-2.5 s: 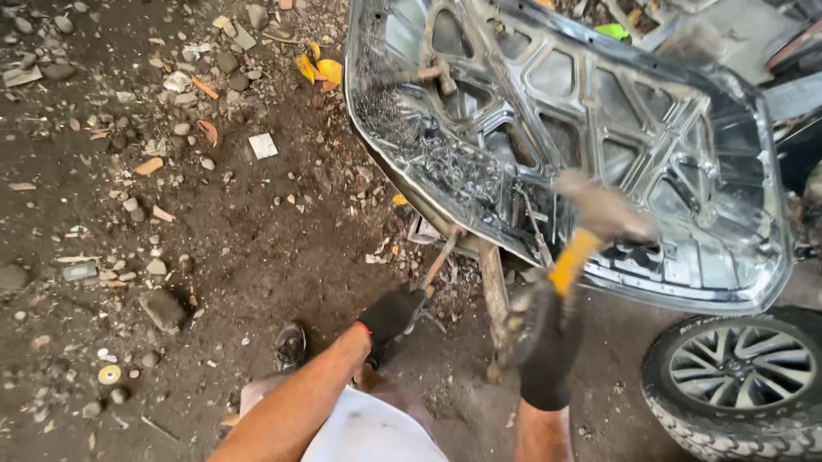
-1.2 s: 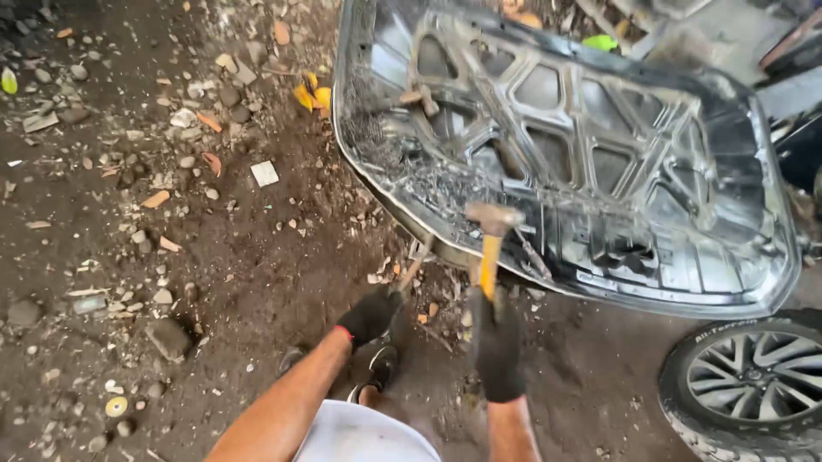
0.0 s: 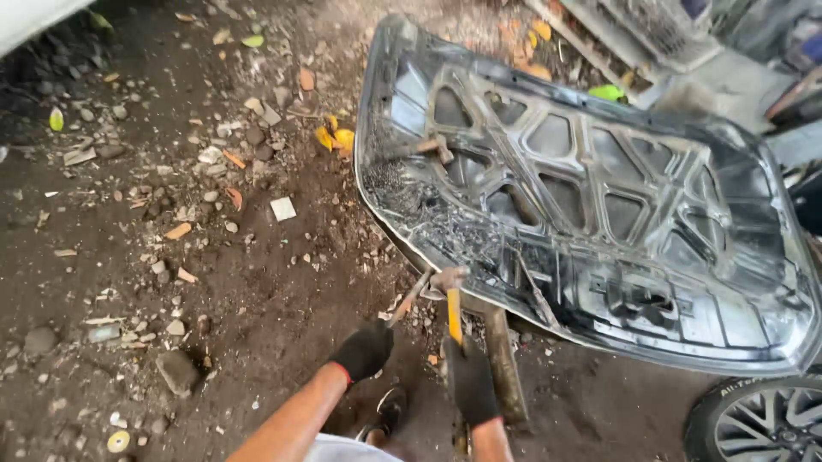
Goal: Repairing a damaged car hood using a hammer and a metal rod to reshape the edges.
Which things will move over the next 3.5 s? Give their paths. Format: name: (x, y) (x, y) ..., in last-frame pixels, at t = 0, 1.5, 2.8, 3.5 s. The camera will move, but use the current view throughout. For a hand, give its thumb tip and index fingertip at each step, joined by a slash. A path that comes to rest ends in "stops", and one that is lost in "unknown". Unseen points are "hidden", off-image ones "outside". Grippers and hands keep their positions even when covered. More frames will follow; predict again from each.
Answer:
yellow-handled ball-peen hammer: (455, 318) (535, 326) (460, 326) (544, 282)
rusty metal rod: (407, 302) (420, 296) (405, 315) (394, 287)
left hand: (388, 331)/(383, 325) (410, 326)/(404, 326) (396, 313)/(390, 317) (381, 313)/(374, 320)
right hand: (447, 322)/(445, 314) (540, 348)/(531, 348) (451, 323)/(448, 332) (555, 294)/(568, 292)

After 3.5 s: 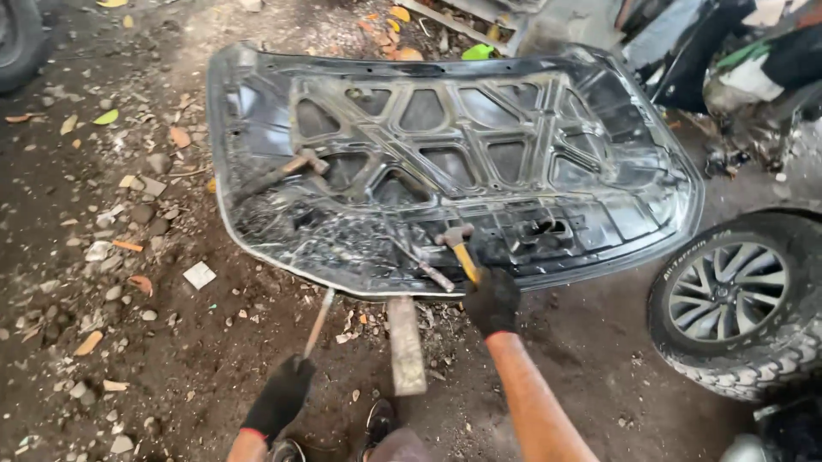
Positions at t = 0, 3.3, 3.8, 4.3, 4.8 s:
yellow-handled ball-peen hammer: (469, 266) (474, 305) (483, 284) (495, 251) (548, 246)
rusty metal rod: (316, 330) (318, 400) (342, 311) (326, 298) (317, 283)
red-handled screwdriver: (426, 268) (449, 184) (448, 164) stops
left hand: (310, 361)/(307, 370) (323, 431)/(323, 433) (341, 340)/(339, 347) (318, 333)/(314, 308) (303, 310)/(303, 291)
right hand: (466, 278)/(477, 270) (457, 195)/(463, 196) (475, 296)/(486, 275) (488, 300)/(501, 274) (525, 293)/(526, 272)

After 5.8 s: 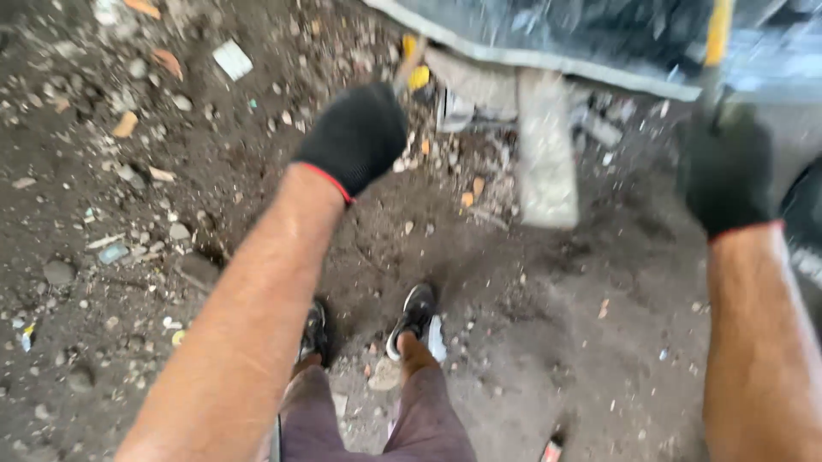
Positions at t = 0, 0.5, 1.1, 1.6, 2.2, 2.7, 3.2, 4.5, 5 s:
yellow-handled ball-peen hammer: (715, 51) (490, 122) outside (449, 115) (683, 56) (817, 23) (543, 214) (416, 351) (425, 342)
rusty metal rod: (406, 71) (398, 112) (398, 107) (401, 108) (407, 110) (408, 107) (417, 118) hidden hidden
left hand: (388, 123)/(381, 119) (394, 146)/(394, 169) (395, 169)/(385, 161) (391, 186)/(389, 180) (388, 165)/(384, 164) (390, 163)/(389, 160) (391, 159)/(391, 160) (387, 131)/(380, 134) unknown
right hand: (697, 115)/(705, 133) (491, 219)/(472, 209) (467, 208)/(457, 228) (446, 200)/(445, 220) (542, 202)/(537, 184) (642, 165)/(594, 158) (480, 304)/(474, 303) (413, 382)/(407, 394) (418, 378)/(411, 383)

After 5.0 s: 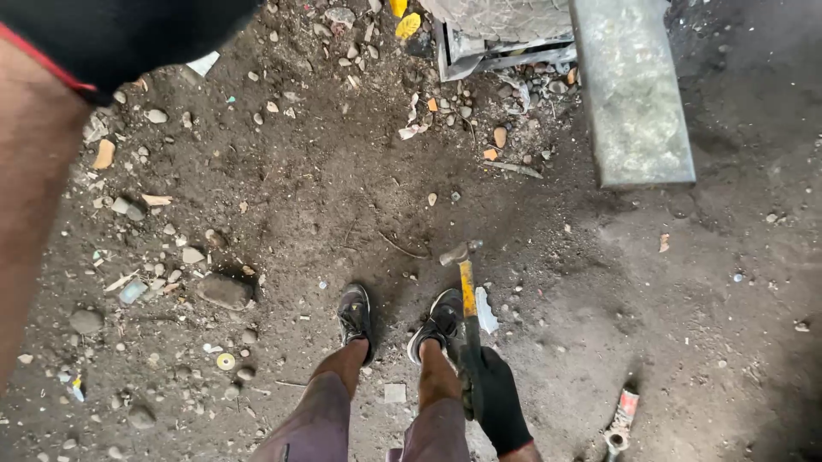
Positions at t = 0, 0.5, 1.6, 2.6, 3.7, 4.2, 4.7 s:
yellow-handled ball-peen hammer: (469, 302) (457, 296) (654, 44) (507, 226) (488, 155) (486, 163) (409, 165)
rusty metal rod: hidden hidden (402, 84) (388, 114) (356, 63) (341, 83) (335, 102)
right hand: (468, 352)/(461, 359) (456, 357)/(453, 366) (514, 231)/(501, 229) (479, 329)/(464, 338) (463, 281)/(462, 252) (476, 332)/(462, 294) (405, 279)/(420, 291)

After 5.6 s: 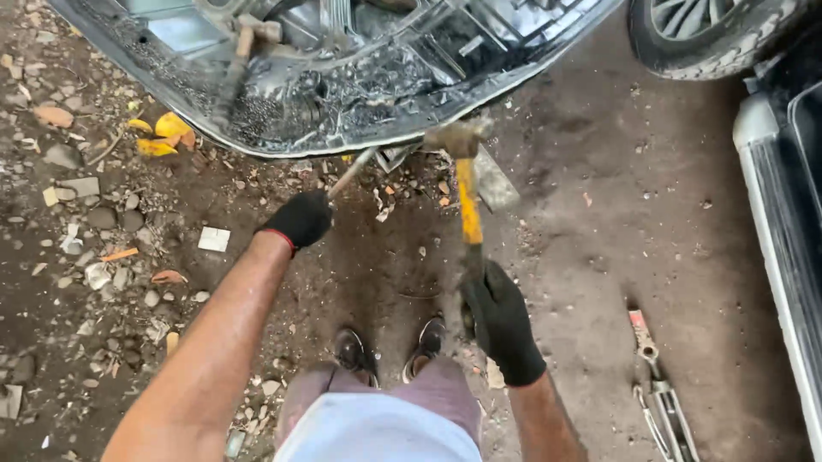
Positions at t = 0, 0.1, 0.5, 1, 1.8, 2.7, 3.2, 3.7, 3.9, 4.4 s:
yellow-handled ball-peen hammer: (470, 218) (481, 213) (477, 177) (418, 171) (467, 121) (419, 212) (515, 200) (528, 174) (536, 155) (606, 46)
rusty metal rod: (347, 177) (350, 176) (371, 160) (375, 174) (371, 180) (363, 204) (365, 175) (361, 182) (372, 177) (369, 189)
long flat grey plank: (492, 180) (492, 180) (492, 180) (492, 180) (492, 180) (492, 180) (492, 180) (492, 180) (485, 173) (564, 108)
left hand: (330, 209)/(327, 210) (338, 203)/(332, 204) (357, 189)/(353, 191) (362, 205)/(360, 209) (359, 205)/(357, 208) (345, 203)/(345, 207) (348, 208)/(348, 206) (351, 217)/(349, 218) (369, 217)/(364, 218) (378, 233)/(373, 237)
right hand: (469, 277)/(459, 269) (477, 267)/(466, 261) (479, 240)/(471, 227) (448, 222)/(454, 222) (475, 203)/(466, 182) (435, 229)/(440, 237) (515, 252)/(517, 261) (534, 214)/(534, 228) (507, 205)/(512, 209) (599, 108)/(604, 111)

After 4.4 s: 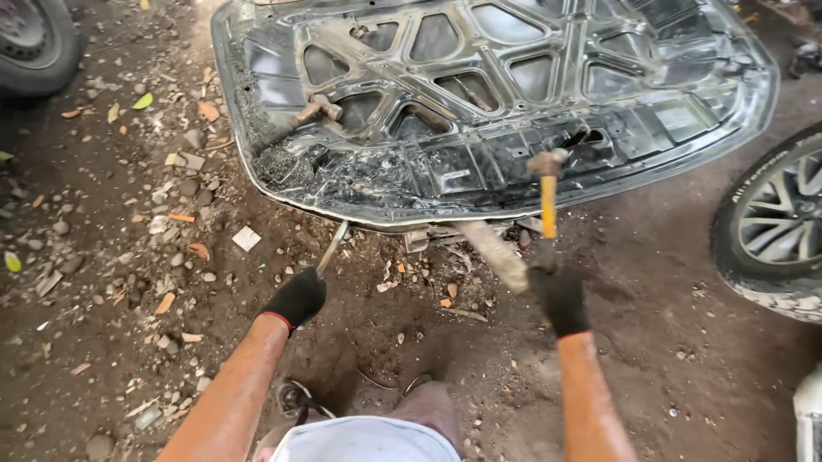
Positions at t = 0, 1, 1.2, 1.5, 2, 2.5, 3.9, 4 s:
yellow-handled ball-peen hammer: (548, 218) (451, 239) (477, 229) (502, 243) (536, 271) (553, 257) (499, 211) (452, 211)
rusty metal rod: (330, 252) (387, 259) (396, 254) (432, 240) (416, 255) (442, 241) (431, 252) (429, 253)
left hand: (318, 291)/(312, 293) (392, 288)/(388, 297) (413, 270)/(419, 286) (466, 252)/(473, 265) (437, 275)/(439, 285) (469, 250)/(474, 264) (466, 272)/(460, 277) (471, 283)/(465, 287)
right hand: (529, 269)/(534, 274) (441, 294)/(441, 291) (479, 287)/(476, 285) (520, 293)/(511, 295) (546, 321)/(542, 325) (575, 295)/(563, 296) (539, 238)/(532, 238) (508, 225)/(492, 217)

